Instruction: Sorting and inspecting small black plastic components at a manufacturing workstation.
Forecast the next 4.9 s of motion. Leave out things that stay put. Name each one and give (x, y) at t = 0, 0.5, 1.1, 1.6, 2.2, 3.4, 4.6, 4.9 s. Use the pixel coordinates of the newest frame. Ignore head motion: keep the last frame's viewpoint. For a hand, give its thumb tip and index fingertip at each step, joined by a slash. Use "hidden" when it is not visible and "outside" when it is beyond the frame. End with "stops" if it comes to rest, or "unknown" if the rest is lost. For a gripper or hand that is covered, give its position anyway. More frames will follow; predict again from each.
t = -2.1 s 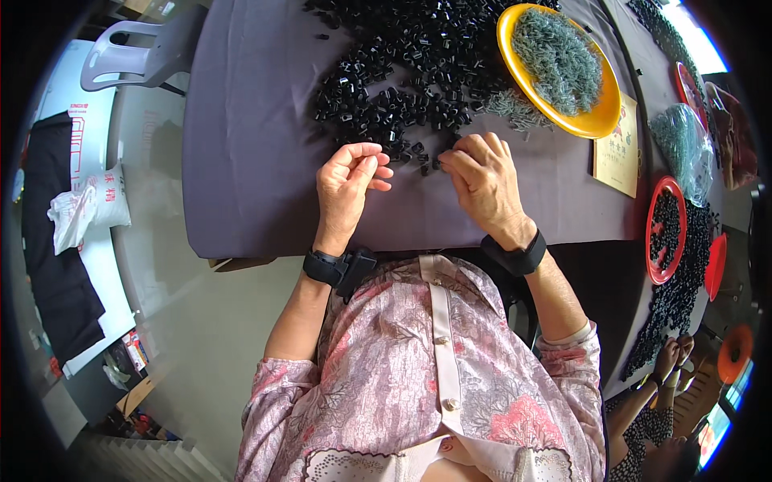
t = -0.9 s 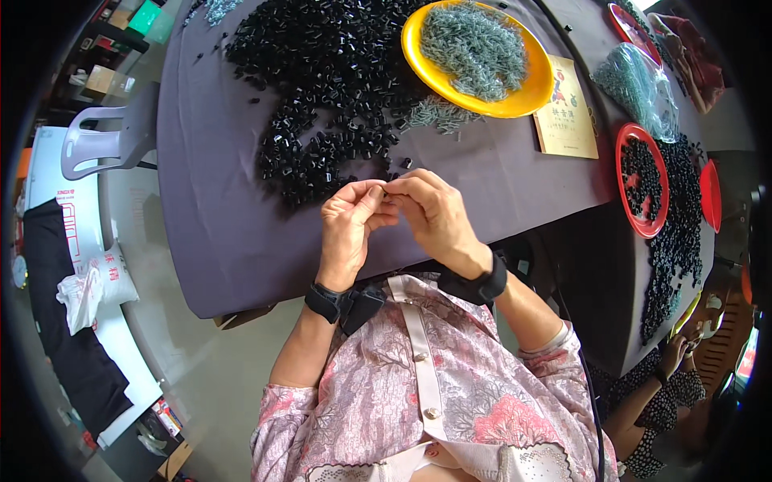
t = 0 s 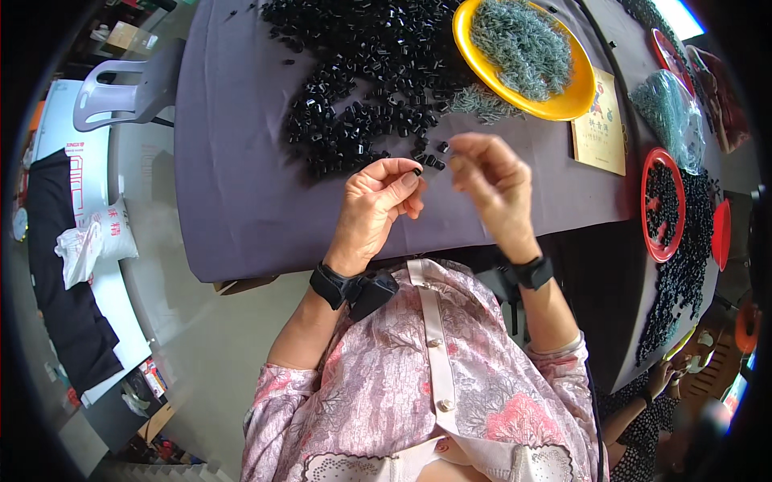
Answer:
small black plastic clip piece: (417, 171) (420, 197) (405, 207) (379, 192) (414, 173) (412, 167) (439, 175) (437, 177)
left hand: (411, 174)/(418, 166) (413, 197)/(420, 191) (399, 208)/(405, 204) (372, 196)/(378, 190) (403, 178)/(410, 170) (403, 172)/(408, 165) (432, 176)/(437, 169) (431, 178)/(433, 171)
right hand: (460, 158)/(457, 148) (429, 193)/(428, 196) (416, 213)/(412, 210) (411, 186)/(401, 175) (429, 181)/(427, 169) (452, 153)/(453, 145) (453, 179)/(446, 167) (450, 186)/(445, 172)

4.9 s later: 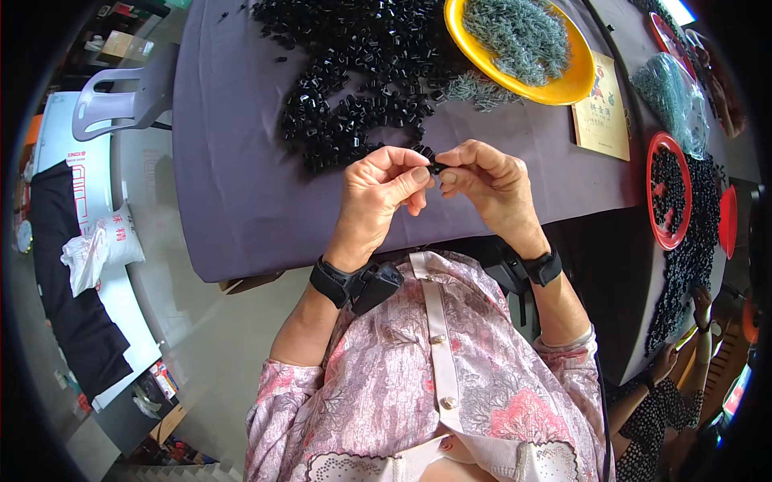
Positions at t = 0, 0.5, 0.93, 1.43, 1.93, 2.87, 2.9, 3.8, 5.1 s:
small black plastic clip piece: (431, 167) (426, 167) (434, 155) (438, 155) (431, 174) (447, 160) (448, 160) (476, 169) hidden
small black plastic housing: (439, 167) (429, 167) (434, 155) (439, 156) (442, 157) (447, 160) (447, 160) (475, 170) hidden
left hand: (424, 168)/(426, 161) (418, 165)/(421, 161) (419, 158)/(425, 148) (430, 155)/(436, 146) (416, 166)/(433, 163) (439, 158)/(447, 142) (442, 159)/(447, 138) (484, 179)/(478, 156) (298, 179)/(296, 172)
right hand: (444, 176)/(438, 161) (438, 171)/(431, 164) (441, 166)/(431, 141) (443, 172)/(436, 142) (432, 182)/(423, 153) (452, 170)/(448, 143) (450, 170)/(446, 144) (475, 180)/(471, 163) (442, 200)/(442, 195)

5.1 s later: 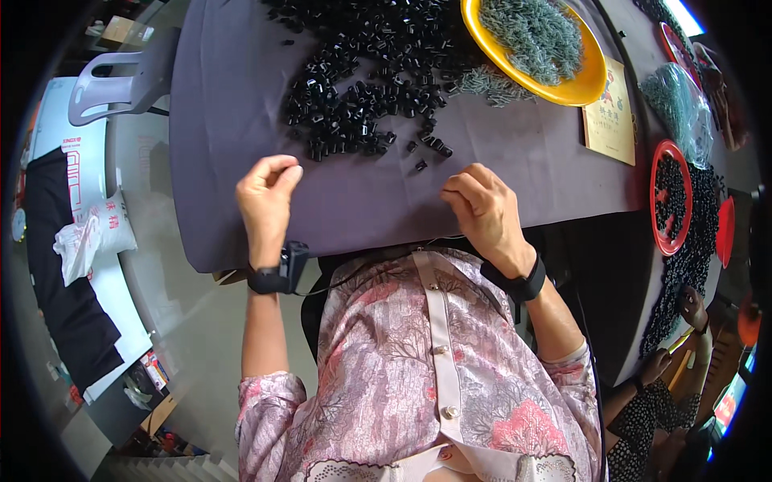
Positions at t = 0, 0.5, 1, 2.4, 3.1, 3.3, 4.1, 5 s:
small black plastic clip piece: hidden hidden hidden (449, 155) (463, 135) (460, 125) (495, 153) (487, 150)
left hand: (300, 168)/(298, 161) (275, 156)/(264, 142) (376, 172)/(378, 166) (450, 158)/(455, 151) (468, 136)/(468, 133) (457, 123)/(459, 120) (505, 154)/(504, 152) (496, 152)/(500, 149)
right hand: (450, 195)/(450, 189) (452, 171)/(448, 164) (437, 176)/(432, 168) (501, 110)/(496, 105) (478, 135)/(474, 137) (474, 123)/(468, 125) (493, 79)/(488, 84) (460, 89)/(460, 80)

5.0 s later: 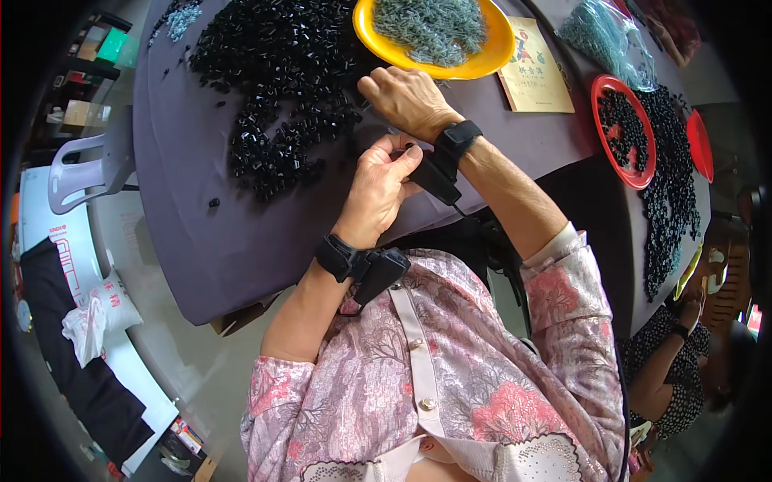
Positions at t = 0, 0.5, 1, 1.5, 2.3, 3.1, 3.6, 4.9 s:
small black plastic clip piece: (409, 146) (353, 114) (315, 73) (336, 59) (340, 46) (304, 75) (313, 113) (358, 120)
left hand: (417, 145)/(422, 141) (364, 108)/(367, 107) (323, 68)/(326, 67) (342, 57)/(341, 54) (343, 47)/(338, 39) (310, 67)/(310, 69) (317, 114)/(321, 110) (357, 123)/(359, 116)
right hand: (376, 99)/(374, 91) (400, 73)/(400, 72) (372, 174)/(365, 180) (368, 182)/(357, 187) (371, 181)/(364, 189) (358, 184)/(356, 195) (355, 185)/(356, 193) (368, 131)/(368, 131)

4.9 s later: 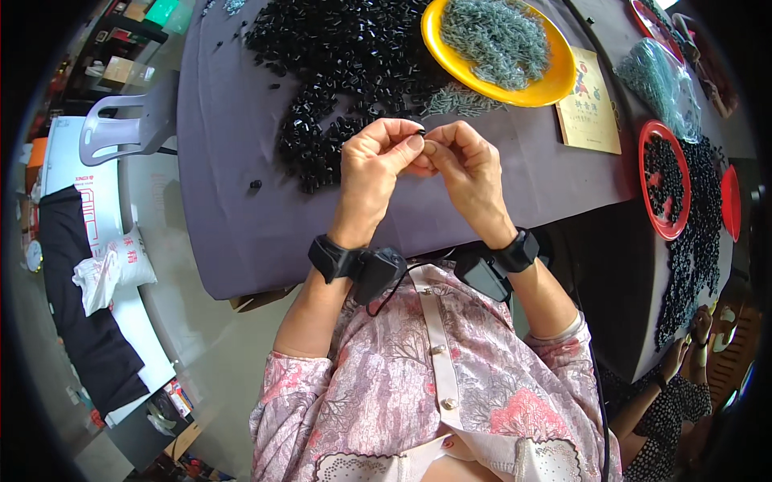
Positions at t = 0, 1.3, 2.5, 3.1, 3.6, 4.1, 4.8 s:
small black plastic clip piece: (420, 133) (418, 126) (424, 136) (412, 131) (425, 152) stops
left hand: (419, 135)/(421, 129) (419, 128)/(419, 123) (426, 139)/(421, 135) (414, 139)/(413, 130) (430, 153)/(428, 152) (424, 143)/(428, 149) (422, 143)/(427, 149)
right hand: (427, 145)/(427, 145) (432, 153)/(429, 147) (441, 154)/(439, 135) (442, 148)/(437, 138) (439, 148)/(436, 139) (439, 156)/(439, 136) (433, 150)/(429, 146)

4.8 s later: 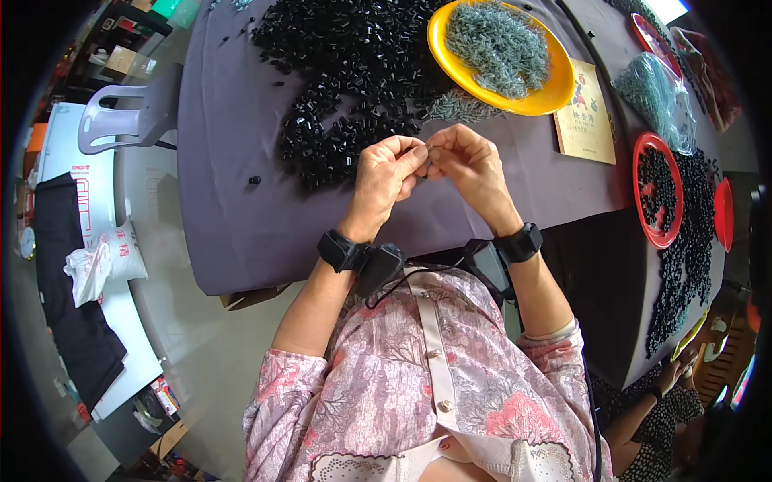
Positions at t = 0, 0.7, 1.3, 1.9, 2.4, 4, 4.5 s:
small black plastic clip piece: (427, 149) (427, 158) (427, 165) (414, 193) (419, 193) (438, 153) (452, 156)
small grey metal spring: (429, 148) hidden hidden hidden hidden (443, 158) (455, 166)
left hand: (423, 145)/(427, 151) (417, 150)/(434, 152) (420, 169)/(424, 158) (409, 194)/(408, 189) (412, 191)/(411, 188) (426, 156)/(429, 144) (443, 156)/(444, 145)
right hand: (433, 152)/(429, 148) (443, 152)/(440, 152) (442, 162)/(435, 156) (427, 192)/(422, 188) (428, 195)/(424, 186) (465, 156)/(454, 141) (481, 156)/(471, 143)

